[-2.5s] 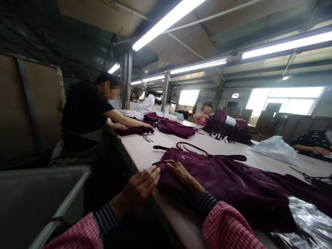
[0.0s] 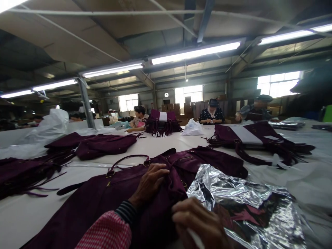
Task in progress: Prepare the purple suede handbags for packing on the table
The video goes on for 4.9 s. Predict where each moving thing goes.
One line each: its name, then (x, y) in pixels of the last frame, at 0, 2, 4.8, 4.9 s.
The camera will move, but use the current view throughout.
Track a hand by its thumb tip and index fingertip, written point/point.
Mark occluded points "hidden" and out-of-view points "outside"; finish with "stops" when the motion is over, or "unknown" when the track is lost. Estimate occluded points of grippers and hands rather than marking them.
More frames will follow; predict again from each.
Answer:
purple suede handbag: (112, 207) (125, 189) (120, 201) (119, 203)
left hand: (162, 177)/(170, 173) (151, 156)/(146, 161) (162, 186)/(164, 178) (162, 186)/(164, 178)

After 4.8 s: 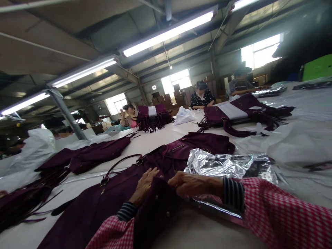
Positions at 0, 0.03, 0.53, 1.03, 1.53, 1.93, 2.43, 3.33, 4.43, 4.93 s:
purple suede handbag: (112, 207) (110, 209) (96, 224) (101, 219) (105, 217) (106, 212) (112, 214) (110, 231) (93, 239) (98, 239)
left hand: (156, 180)/(159, 171) (156, 180)/(159, 171) (154, 173)/(162, 174) (164, 184)/(168, 175) (172, 199)/(168, 176) (167, 190)/(167, 174) (166, 202)/(163, 185) (161, 215)/(171, 193) (159, 218)/(160, 194) (165, 211)/(156, 194)
right hand: (179, 196)/(182, 193) (180, 198)/(184, 193) (165, 201)/(167, 205) (167, 194)/(170, 195) (171, 189)/(172, 190) (170, 194)/(177, 200) (172, 196)/(174, 194) (178, 184)/(172, 177) (173, 198)/(167, 191) (164, 205)/(161, 206)

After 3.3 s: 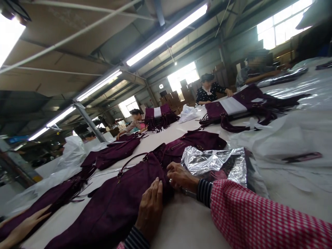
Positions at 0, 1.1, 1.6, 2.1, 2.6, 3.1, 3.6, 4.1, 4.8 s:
purple suede handbag: (119, 204) (110, 207) (113, 209) (114, 209) (118, 207) (116, 206) (117, 206) (116, 205) (114, 209)
left hand: (156, 197)/(163, 182) (154, 199)/(154, 182) (159, 195)/(152, 183) (157, 193)/(153, 181) (158, 195)/(150, 183) (159, 192)/(152, 187) (154, 194)/(154, 191) (156, 193)/(155, 184) (164, 196)/(164, 183)
right hand: (169, 176)/(166, 170) (162, 185)/(159, 180) (156, 190)/(155, 191) (154, 190)/(157, 195) (153, 186)/(152, 186) (149, 189)/(151, 190) (161, 194)/(147, 186) (167, 186)/(158, 189) (142, 165)/(142, 164)

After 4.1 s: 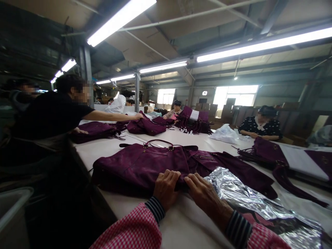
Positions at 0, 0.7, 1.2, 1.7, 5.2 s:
purple suede handbag: (145, 168) (145, 170) (144, 172) (146, 165) (154, 173)
left hand: (178, 185)/(180, 176) (183, 193)/(189, 182) (184, 191)/(192, 182) (170, 188)/(187, 186) (94, 187)/(101, 184)
right hand: (192, 187)/(184, 183) (185, 154)/(182, 153) (175, 158)/(179, 151) (170, 168)/(171, 163) unknown

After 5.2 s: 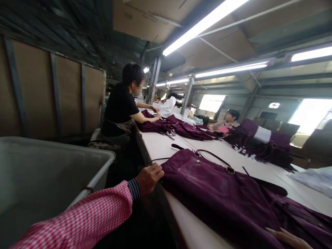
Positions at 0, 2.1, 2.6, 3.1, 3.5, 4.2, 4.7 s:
purple suede handbag: (220, 197) outside (330, 247) outside outside outside (330, 240)

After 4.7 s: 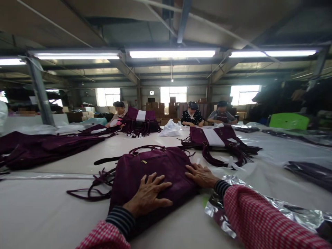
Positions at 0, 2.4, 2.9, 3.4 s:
silver foil bag: (265, 211) hidden hidden (214, 175)
left hand: (173, 203)/(171, 183) (172, 205)/(172, 181) (168, 206)/(165, 186) (110, 235)/(122, 208)

